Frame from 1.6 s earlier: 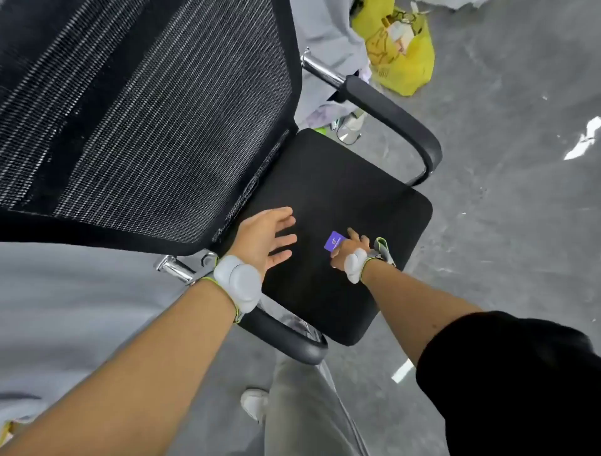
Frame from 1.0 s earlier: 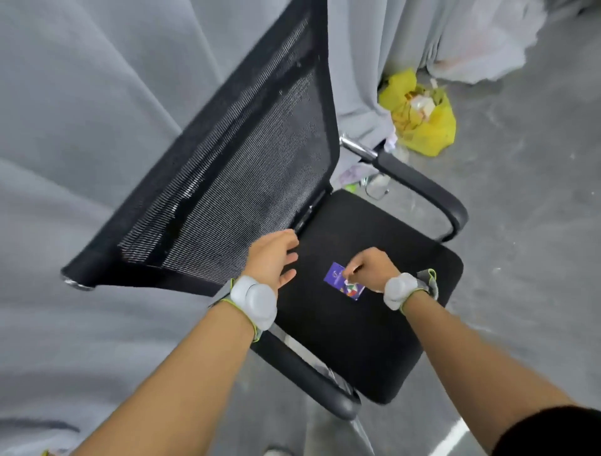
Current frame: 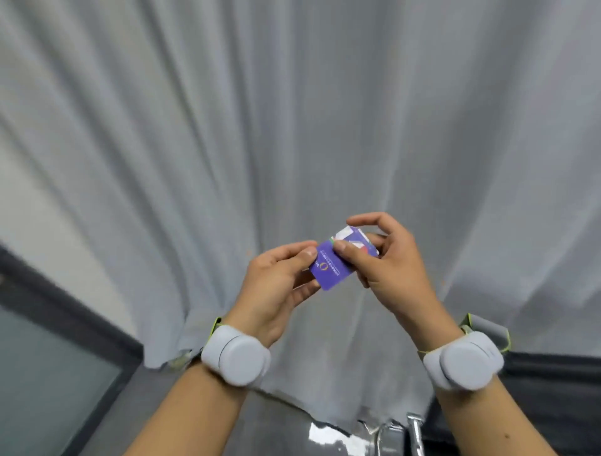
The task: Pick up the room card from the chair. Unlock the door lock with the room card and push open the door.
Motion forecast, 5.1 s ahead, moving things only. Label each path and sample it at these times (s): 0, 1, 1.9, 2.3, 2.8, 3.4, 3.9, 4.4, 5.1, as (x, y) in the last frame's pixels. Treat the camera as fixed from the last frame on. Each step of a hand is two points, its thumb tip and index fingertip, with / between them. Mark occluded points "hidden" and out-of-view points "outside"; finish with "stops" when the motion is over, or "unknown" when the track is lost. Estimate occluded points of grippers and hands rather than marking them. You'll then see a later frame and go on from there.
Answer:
purple room card: (342, 258) outside outside outside outside outside outside outside outside
frosted glass door with metal handle: (47, 376) (47, 376) (47, 376) (47, 376) (47, 376) outside outside outside outside
left hand: (315, 251)/(320, 249) outside outside outside outside outside outside outside outside
right hand: (336, 240)/(347, 226) outside outside outside outside outside outside outside outside

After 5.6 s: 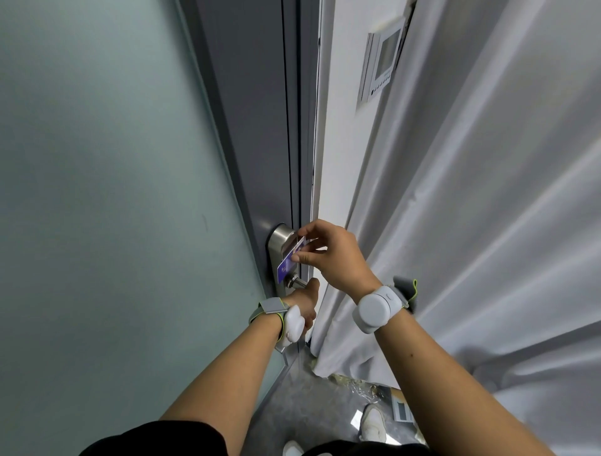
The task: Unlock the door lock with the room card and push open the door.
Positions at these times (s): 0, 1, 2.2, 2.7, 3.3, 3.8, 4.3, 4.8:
purple room card: (290, 260) (288, 261) (301, 268) (358, 272) (446, 335) outside outside outside
frosted glass door with metal handle: (136, 226) (134, 226) (139, 274) (79, 341) (87, 423) outside outside hidden
left hand: (320, 280)/(314, 305) (312, 279)/(311, 301) (324, 280)/(323, 313) (354, 305)/(344, 343) (436, 387)/(408, 415) outside outside unknown
right hand: (294, 258)/(301, 238) (295, 260)/(300, 242) (306, 265)/(319, 257) (359, 268)/(358, 259) (447, 308)/(432, 292) outside outside unknown

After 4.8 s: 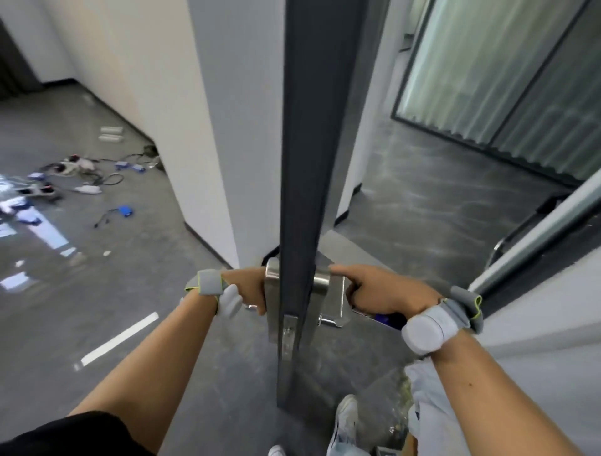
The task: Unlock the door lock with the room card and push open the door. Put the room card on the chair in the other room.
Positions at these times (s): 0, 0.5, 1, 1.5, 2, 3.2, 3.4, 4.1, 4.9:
purple room card: (383, 319) (303, 283) (278, 283) (312, 244) (346, 209) (471, 119) (485, 109) (526, 90) (600, 92)
frosted glass door with metal handle: (315, 179) (259, 152) (221, 141) (225, 133) stops
left hand: (261, 306)/(268, 301) (177, 286)/(193, 281) (151, 281)/(147, 271) (246, 249)/(240, 249) (249, 247)/(252, 249) (457, 97)/(458, 101) (466, 89)/(467, 94) (510, 86)/(511, 88) (593, 90)/(590, 95)
right hand: (357, 294)/(317, 274) (274, 260)/(236, 265) (257, 268)/(227, 280) (296, 229)/(277, 236) (346, 194)/(331, 196) (483, 115)/(482, 111) (497, 105)/(496, 105) (538, 88)/(534, 92) outside

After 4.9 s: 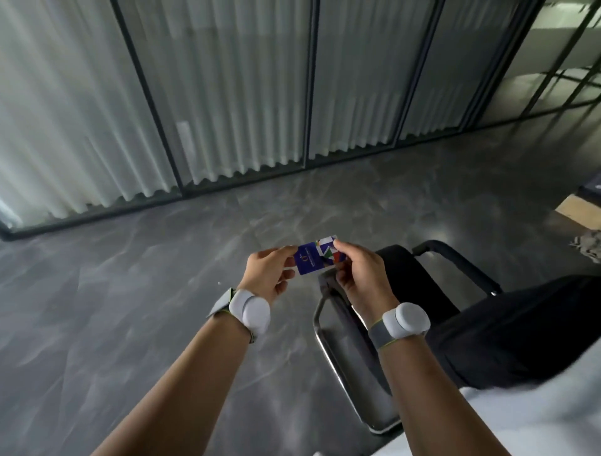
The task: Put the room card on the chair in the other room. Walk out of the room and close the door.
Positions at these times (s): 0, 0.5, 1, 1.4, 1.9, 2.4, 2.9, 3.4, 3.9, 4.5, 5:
purple room card: (317, 255) (374, 195) (409, 174) (435, 185) (430, 236) (398, 280) (393, 279) hidden hidden hidden hidden
left hand: (296, 249)/(298, 256) (363, 187)/(365, 194) (402, 169)/(402, 176) (428, 180)/(426, 182) (421, 233)/(424, 234) (389, 272)/(393, 280) (399, 270)/(398, 277) (457, 275)/(453, 276) outside unknown
right hand: (333, 243)/(331, 247) (392, 197)/(391, 199) (425, 183)/(423, 182) (449, 195)/(447, 194) (443, 249)/(441, 246) (401, 287)/(400, 289) (403, 287)/(399, 294) (443, 274)/(436, 272) outside unknown

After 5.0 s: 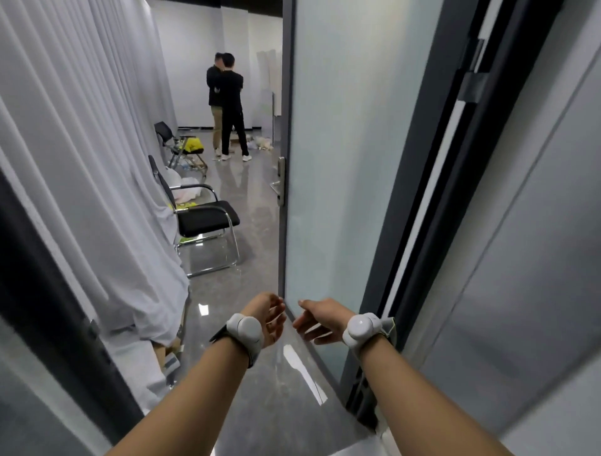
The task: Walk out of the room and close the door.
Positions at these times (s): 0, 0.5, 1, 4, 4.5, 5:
frosted glass door with metal handle: (362, 183) (362, 183) (362, 183) (228, 224) (237, 243) (245, 233)
left hand: (282, 304)/(287, 304) (252, 237)/(254, 236) (262, 195)/(265, 197) (136, 330)/(148, 338) (137, 357)/(149, 351) (140, 367)/(139, 367)
right hand: (301, 301)/(296, 328) (269, 236)/(266, 253) (268, 198)/(268, 207) unknown

